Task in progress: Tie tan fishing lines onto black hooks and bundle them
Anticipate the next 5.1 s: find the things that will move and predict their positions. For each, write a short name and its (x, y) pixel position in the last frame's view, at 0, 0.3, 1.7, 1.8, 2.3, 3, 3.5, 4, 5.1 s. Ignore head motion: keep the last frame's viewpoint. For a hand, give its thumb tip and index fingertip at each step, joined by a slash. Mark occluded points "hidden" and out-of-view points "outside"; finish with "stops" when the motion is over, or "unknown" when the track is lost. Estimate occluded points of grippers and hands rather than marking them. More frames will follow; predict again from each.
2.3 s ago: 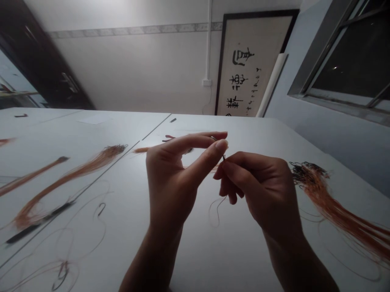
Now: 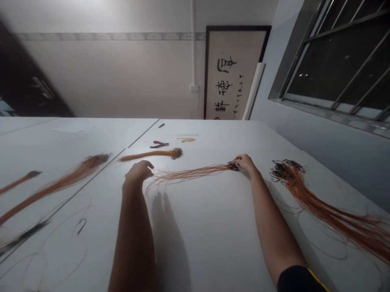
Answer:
right hand: (232, 158)/(233, 158) (233, 153)/(233, 153) (214, 158)/(214, 155) (214, 158)/(214, 155) (213, 159)/(213, 156) stops

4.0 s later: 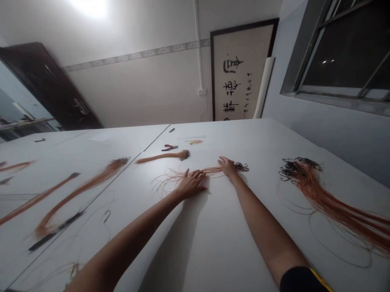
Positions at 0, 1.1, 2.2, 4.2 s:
thin bundle of tan lines with black hooks: (207, 171) (206, 172) (204, 170) (195, 171)
left hand: (205, 188)/(206, 176) (220, 188)/(220, 174) (219, 184)/(217, 171) (141, 133)/(145, 135)
right hand: (217, 160)/(219, 157) (216, 160)/(218, 157) (215, 158)/(217, 156) (284, 152)/(287, 151)

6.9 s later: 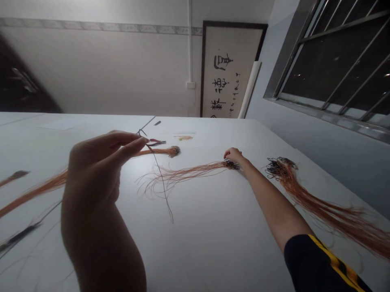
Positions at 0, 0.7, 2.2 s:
black hook with tan line: (148, 147) (173, 152) (192, 162)
left hand: (148, 141)/(143, 138) (173, 145)/(171, 146) (197, 155)/(194, 142)
right hand: (223, 156)/(226, 155) (194, 144)/(190, 148) (196, 169)/(190, 172)

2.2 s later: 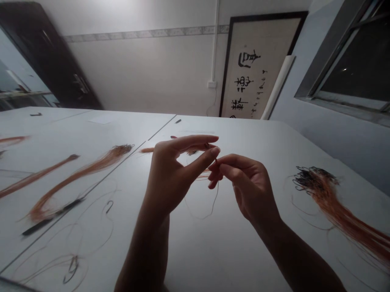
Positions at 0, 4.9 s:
black hook with tan line: (216, 160) (228, 162)
right hand: (220, 167)/(214, 169) (226, 173)/(223, 179)

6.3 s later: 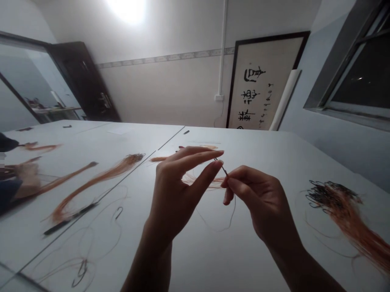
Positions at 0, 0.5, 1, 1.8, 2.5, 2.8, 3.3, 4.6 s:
black hook with tan line: (225, 171) (220, 175) (217, 171) (218, 171) (219, 171) (218, 173) (221, 173) (217, 180)
left hand: (224, 165)/(227, 153) (225, 167)/(223, 154) (220, 164)/(217, 156) (221, 164)/(217, 155) (216, 159)/(215, 160) (217, 160)/(216, 163) (222, 166)/(227, 160) (215, 160)/(217, 174)
right hand: (227, 180)/(226, 191) (220, 184)/(217, 193) (220, 176)/(212, 181) (218, 178)/(211, 183) (221, 178)/(213, 185) (219, 181)/(212, 189) (220, 179)/(217, 194) (218, 191)/(215, 199)

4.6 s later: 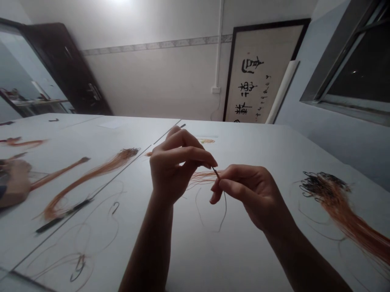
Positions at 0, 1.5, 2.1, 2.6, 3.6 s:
black hook with tan line: (216, 173) (218, 168) (214, 169) (213, 168) (219, 162)
left hand: (214, 153)/(216, 167) (220, 160)/(222, 157) (211, 159)/(213, 163) (208, 158)/(213, 164) (222, 154)/(223, 150)
right hand: (217, 184)/(214, 192) (218, 174)/(215, 181) (210, 180)/(205, 180) (214, 172)/(206, 179) (220, 168)/(214, 180)

